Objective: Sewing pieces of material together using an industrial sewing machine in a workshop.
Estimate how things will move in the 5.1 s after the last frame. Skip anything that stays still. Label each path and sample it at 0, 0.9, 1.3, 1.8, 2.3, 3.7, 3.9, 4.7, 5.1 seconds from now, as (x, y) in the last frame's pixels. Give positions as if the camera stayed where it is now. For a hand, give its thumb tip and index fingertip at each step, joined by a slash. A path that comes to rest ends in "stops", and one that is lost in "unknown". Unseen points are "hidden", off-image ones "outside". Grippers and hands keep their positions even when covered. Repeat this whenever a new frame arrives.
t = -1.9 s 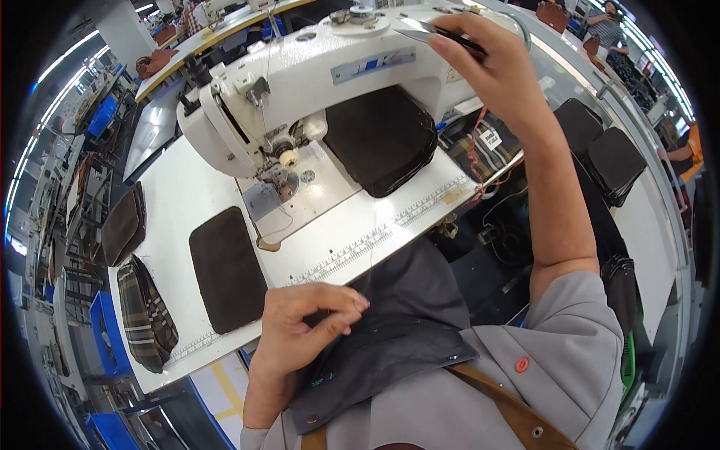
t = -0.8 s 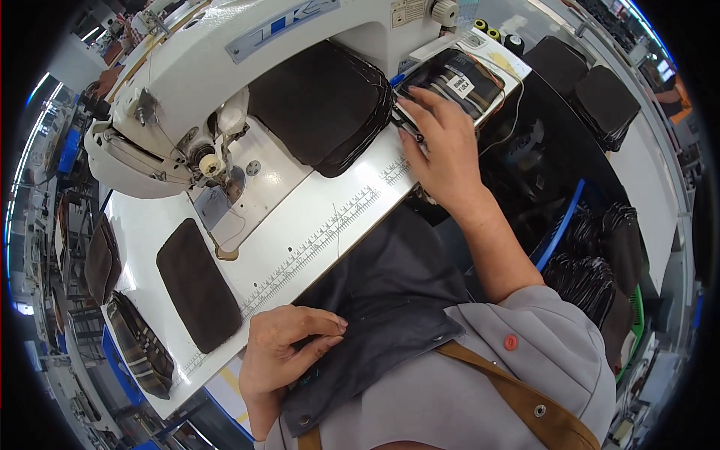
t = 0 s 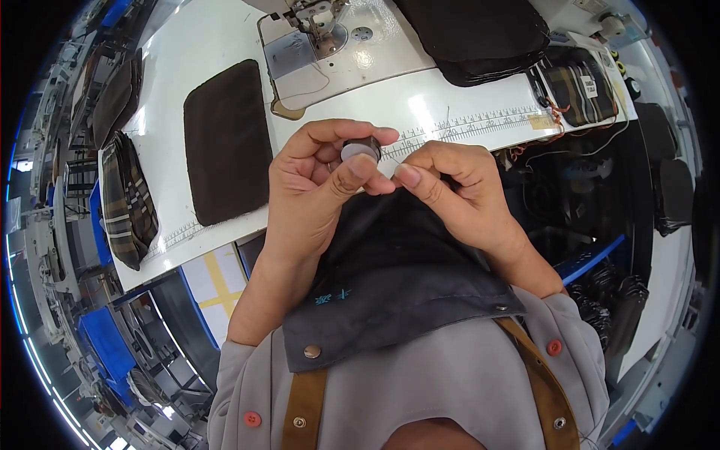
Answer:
black thread snips: (538, 87) (538, 87) (538, 87) (538, 87) (538, 87) (421, 173) (409, 173) (539, 85) (540, 100)
metal bobbin with dark thread: (360, 152) (373, 155) (363, 150) (401, 188) (331, 170) (329, 178) (330, 180) (346, 189) (349, 187)
left hand: (366, 162)/(365, 128) (378, 164)/(379, 124) (346, 151)/(365, 119) (407, 191)/(379, 153) (333, 176)/(312, 142) (336, 181)/(314, 150) (336, 183)/(314, 151) (351, 197)/(323, 163) (352, 193)/(328, 164)
right hand: (400, 174)/(401, 180) (453, 152)/(445, 181) (433, 144)/(424, 147) (415, 157)/(458, 168) (552, 143)/(545, 140) (405, 185)/(423, 163) (397, 183)/(414, 162) (540, 87)/(544, 64) (538, 113)/(546, 113)

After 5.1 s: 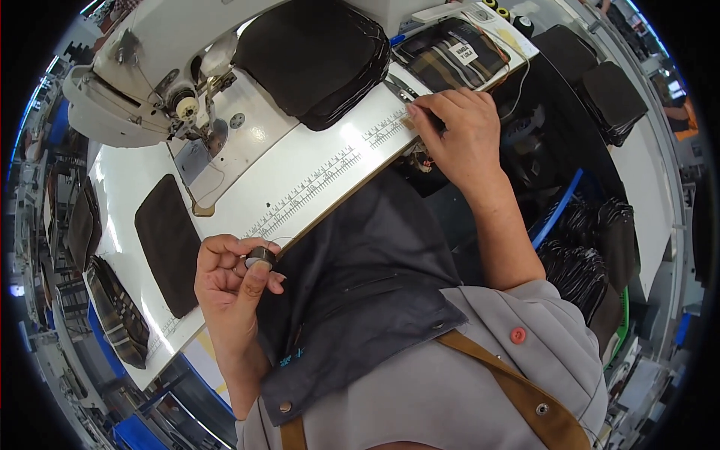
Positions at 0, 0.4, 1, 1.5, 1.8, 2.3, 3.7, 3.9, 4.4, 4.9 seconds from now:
metal bobbin with dark thread: (260, 259) (263, 266) (265, 260) (299, 287) (328, 310) hidden hidden hidden hidden hidden
left hand: (262, 262)/(240, 246) (266, 269)/(243, 252) (272, 264)/(254, 241) (291, 294)/(307, 268) (324, 310)/(333, 291) (239, 251)/(241, 230) (243, 247)/(245, 232) (246, 246)/(248, 232) (248, 234)/(252, 222) (315, 273)/(312, 255)
right hand: (415, 110)/(423, 106) (399, 103)/(405, 87) (306, 249)/(299, 244) (313, 239)/(313, 236) (312, 276)/(307, 269) (324, 265)/(324, 261) unknown

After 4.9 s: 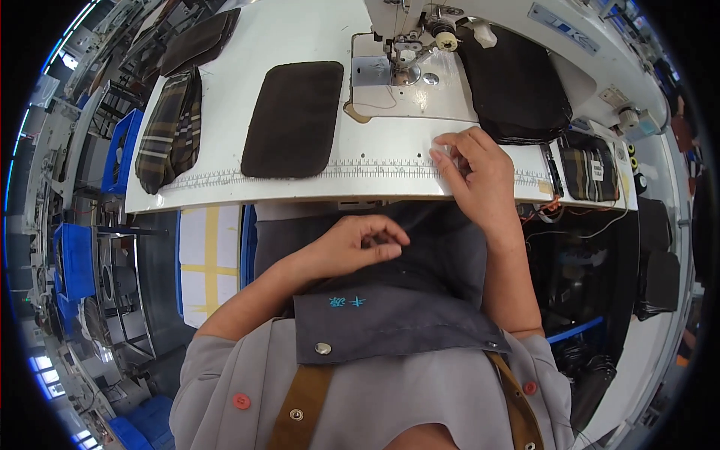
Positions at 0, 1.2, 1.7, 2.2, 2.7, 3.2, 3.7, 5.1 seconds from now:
dark brown fabric panel: (292, 119) (353, 113) (358, 104) (360, 99) (360, 88) (358, 90) (359, 92) (356, 63)
left hand: (391, 235)/(396, 220) (387, 133)/(385, 79) (392, 123)/(388, 70) (392, 133)/(389, 80) (378, 143)/(385, 131) (369, 138)/(372, 137) (377, 145)/(395, 123) (378, 107)/(386, 101)
right hand: (436, 154)/(442, 146) (407, 122)/(399, 99) (408, 111)/(404, 93) (411, 110)/(408, 92) (420, 146)/(419, 134) (403, 168)/(408, 145) (407, 170)/(413, 151) (406, 134)/(403, 114)

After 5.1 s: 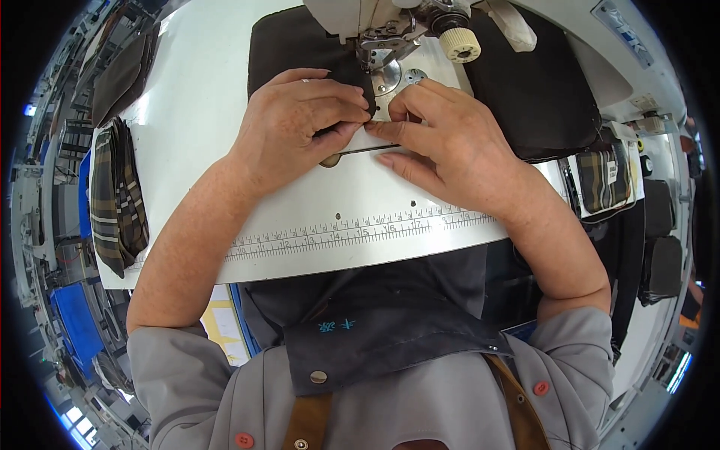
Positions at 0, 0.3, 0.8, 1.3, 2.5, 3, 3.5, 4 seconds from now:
dark brown fabric panel: (308, 67) (309, 67) (309, 70) (310, 70) (287, 51) (278, 107) (278, 110) (282, 113)
left hand: (348, 124)/(358, 115) (345, 119)/(354, 113) (349, 118)/(355, 112) (340, 124)/(361, 115) (340, 89)/(357, 74) (355, 119)/(360, 81) (346, 136)/(353, 80) (345, 135)/(366, 103)
right hand: (391, 160)/(384, 134) (391, 160)/(386, 134) (386, 158)/(382, 130) (391, 158)/(390, 134) (382, 135)/(381, 87) (388, 131)/(386, 88) (387, 142)/(381, 118) (387, 153)/(387, 137)

